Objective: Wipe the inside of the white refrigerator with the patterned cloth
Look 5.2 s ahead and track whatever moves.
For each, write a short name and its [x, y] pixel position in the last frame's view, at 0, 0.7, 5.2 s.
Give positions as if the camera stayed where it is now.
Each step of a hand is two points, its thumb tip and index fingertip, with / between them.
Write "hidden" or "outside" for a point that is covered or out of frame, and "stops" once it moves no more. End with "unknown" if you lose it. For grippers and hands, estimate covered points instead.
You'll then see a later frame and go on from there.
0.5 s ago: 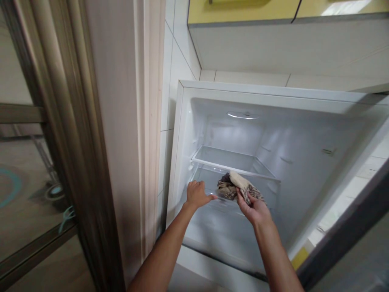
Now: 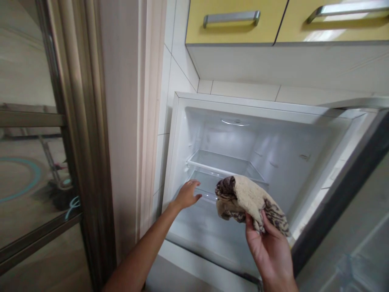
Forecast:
beige and brown patterned cloth: [248, 203] [221, 214] [245, 169]
left hand: [202, 196]/[200, 187] [210, 232]/[210, 204] [251, 174]/[250, 171]
right hand: [258, 211]/[261, 202] [232, 220]/[233, 210] unknown

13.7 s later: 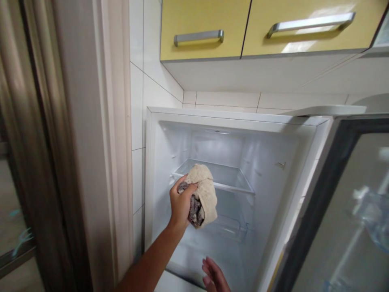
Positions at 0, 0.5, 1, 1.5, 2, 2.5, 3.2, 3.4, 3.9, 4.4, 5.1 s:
beige and brown patterned cloth: [199, 195] [186, 209] [178, 192] [182, 196] [175, 217] [207, 189] [169, 149] [175, 146] [191, 141] [208, 140] [228, 143]
left hand: [198, 184]/[193, 176] [178, 200]/[172, 194] [139, 229]/[178, 193] [146, 206]/[158, 198] [168, 222]/[169, 205] [148, 210]/[148, 191] [161, 175]/[151, 166] [161, 176]/[151, 169] [159, 177]/[152, 174] stops

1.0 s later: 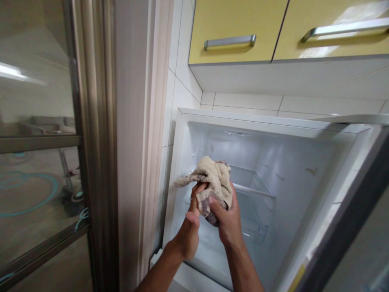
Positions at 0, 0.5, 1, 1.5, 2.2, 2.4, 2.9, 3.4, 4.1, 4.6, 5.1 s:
beige and brown patterned cloth: [211, 187] [213, 192] [210, 210] [238, 187] [193, 148] [197, 145] [207, 141] [224, 141] [244, 145] [227, 143] [202, 140]
left hand: [190, 215]/[210, 189] [183, 198]/[189, 192] [204, 213]/[199, 199] [184, 201]/[184, 185] [183, 172]/[173, 163] [182, 172]/[173, 166] [182, 173]/[174, 170] [181, 174]/[171, 172] [181, 173]/[172, 173] [181, 174]/[172, 172] [182, 173]/[170, 171]
right hand: [208, 197]/[223, 174] [220, 200]/[227, 180] [208, 245]/[209, 193] [237, 186]/[242, 175] [191, 144]/[196, 139] [195, 143]/[199, 138] [206, 142]/[210, 135] [225, 144]/[225, 137] [240, 142]/[244, 144] unknown

